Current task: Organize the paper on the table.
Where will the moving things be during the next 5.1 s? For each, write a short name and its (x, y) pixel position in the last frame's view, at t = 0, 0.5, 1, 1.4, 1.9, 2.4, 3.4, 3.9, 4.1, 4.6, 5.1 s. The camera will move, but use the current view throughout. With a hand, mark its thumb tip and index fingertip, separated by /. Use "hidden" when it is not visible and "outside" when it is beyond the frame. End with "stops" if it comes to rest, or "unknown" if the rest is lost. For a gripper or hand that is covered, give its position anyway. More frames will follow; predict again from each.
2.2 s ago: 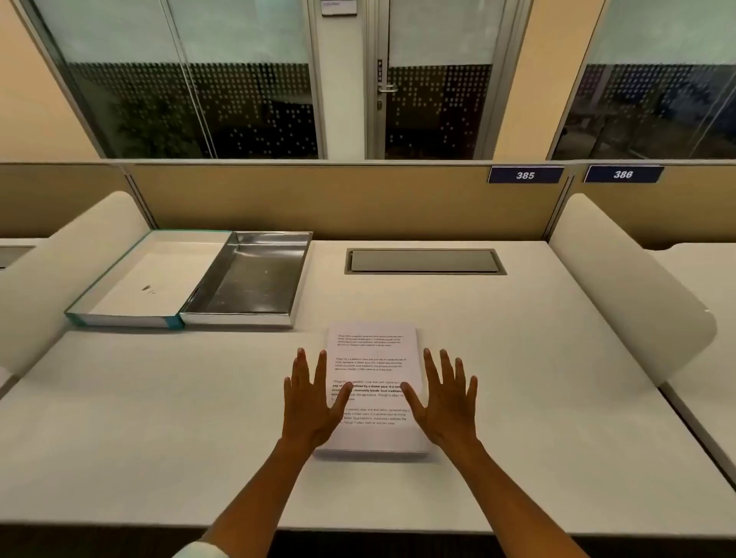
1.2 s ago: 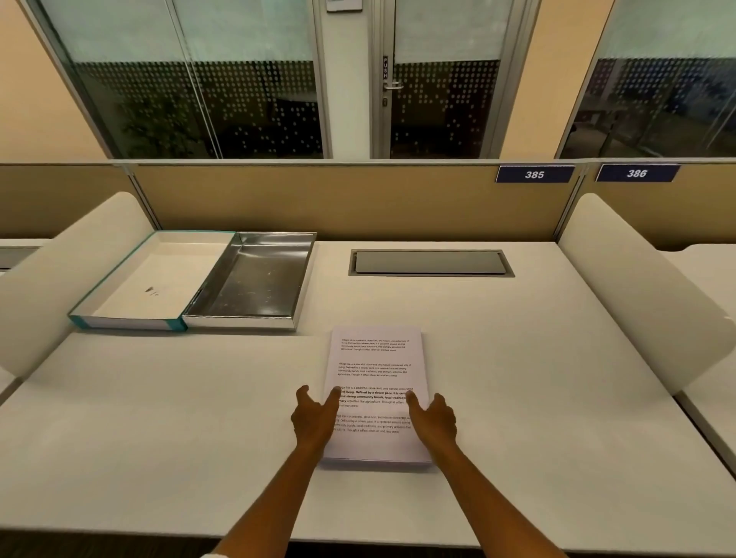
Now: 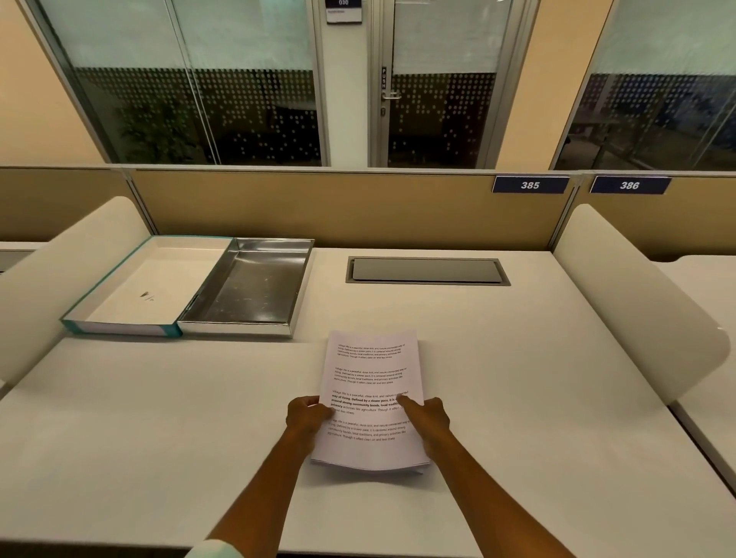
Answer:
stack of printed paper: (370, 398) (372, 397) (368, 360) (366, 353) (368, 377) (365, 375) (367, 374) (368, 373) (367, 370) (374, 372) (375, 372)
left hand: (336, 417)/(334, 407) (334, 419)/(334, 405) (331, 395)/(324, 371) (322, 394)/(320, 371) (334, 364)/(320, 338) (302, 299)/(313, 312) (304, 292)/(313, 306) (318, 305)/(318, 310) (334, 326)/(315, 307) (339, 317)/(321, 306) (317, 295)/(326, 307)
right hand: (396, 396)/(412, 406) (410, 417)/(412, 411) (410, 383)/(416, 367) (411, 382)/(421, 365) (412, 358)/(420, 337) (431, 301)/(425, 308) (431, 295)/(422, 312) (423, 305)/(423, 309) (408, 323)/(422, 310) (422, 315)/(434, 307) (433, 296)/(435, 296)

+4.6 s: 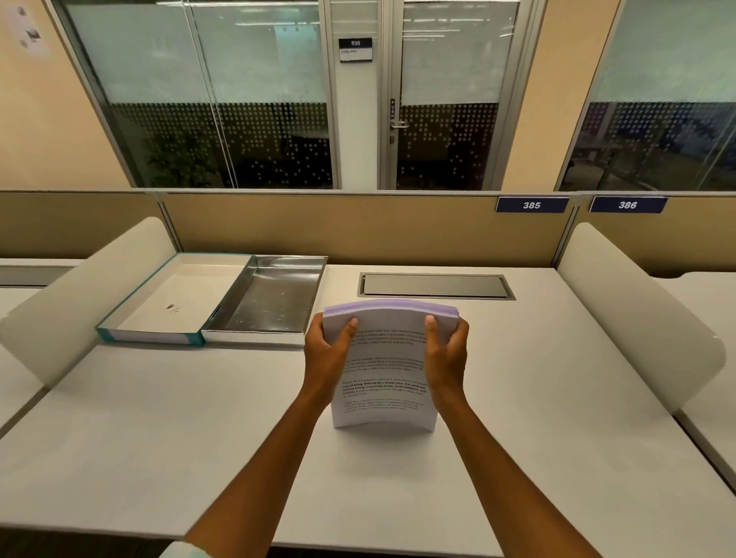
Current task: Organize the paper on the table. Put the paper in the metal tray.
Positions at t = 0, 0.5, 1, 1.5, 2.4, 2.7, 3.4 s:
stack of printed paper: (386, 367) (387, 368) (387, 368) (388, 367) (375, 352) (342, 332) (264, 307)
left hand: (355, 318)/(339, 309) (335, 299)/(342, 311) (338, 297)/(343, 310) (358, 364)/(344, 343) (334, 358)/(331, 355) (304, 338)/(302, 335) (232, 304)/(234, 305)
right hand: (430, 316)/(441, 311) (439, 300)/(441, 301) (437, 300)/(442, 302) (422, 355)/(438, 335) (418, 355)/(422, 345) (380, 331)/(384, 325) (297, 303)/(304, 305)

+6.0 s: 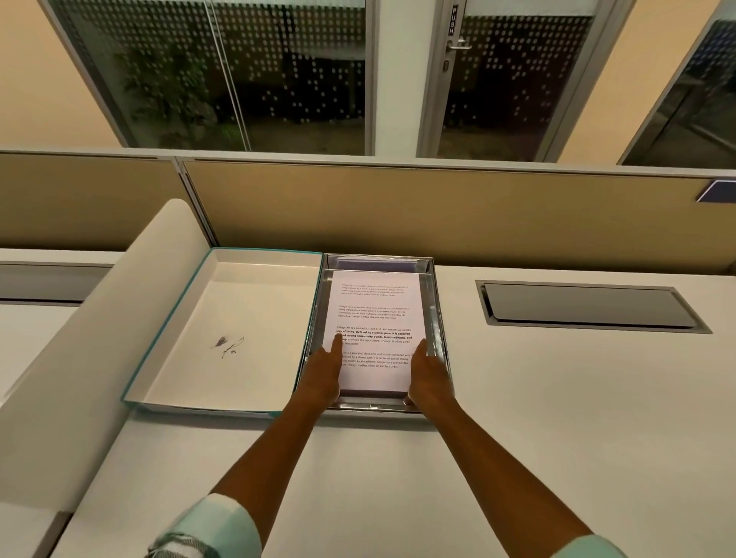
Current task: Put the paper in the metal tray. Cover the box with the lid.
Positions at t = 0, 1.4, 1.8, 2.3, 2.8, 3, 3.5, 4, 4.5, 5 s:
teal and white box lid: (236, 331) (232, 335) (228, 323) (266, 288) (372, 312) (373, 312) (375, 316) (378, 326) stops
left hand: (364, 348)/(342, 344) (230, 405)/(201, 408) (238, 389)/(219, 379) (280, 380)/(235, 352) (354, 406)/(366, 363) (353, 418)/(371, 376) (336, 392)/(299, 364) (317, 379)/(304, 369) (341, 351)/(332, 325) (356, 338)/(338, 313)

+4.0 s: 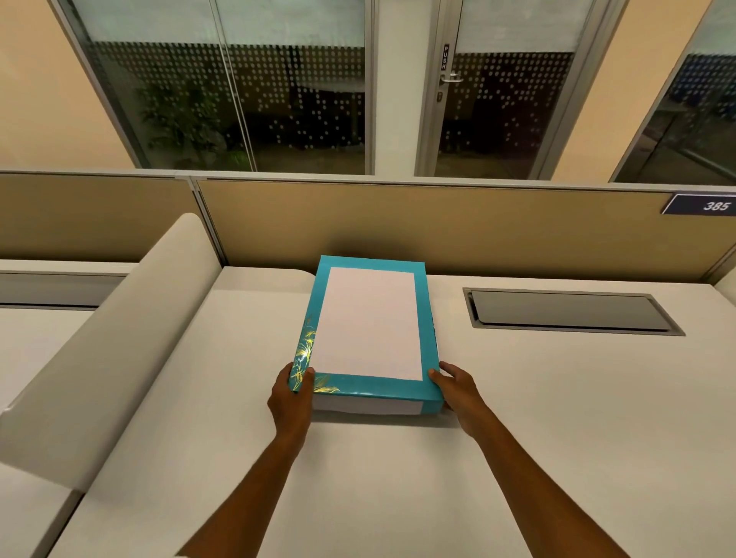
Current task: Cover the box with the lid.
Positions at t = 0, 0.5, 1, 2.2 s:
left hand: (311, 370)/(300, 362) (334, 348)/(327, 325) (348, 336)/(333, 315) (379, 341)/(356, 310)
right hand: (429, 370)/(440, 365) (403, 348)/(420, 321) (390, 335)/(412, 311) (415, 330)/(444, 300)

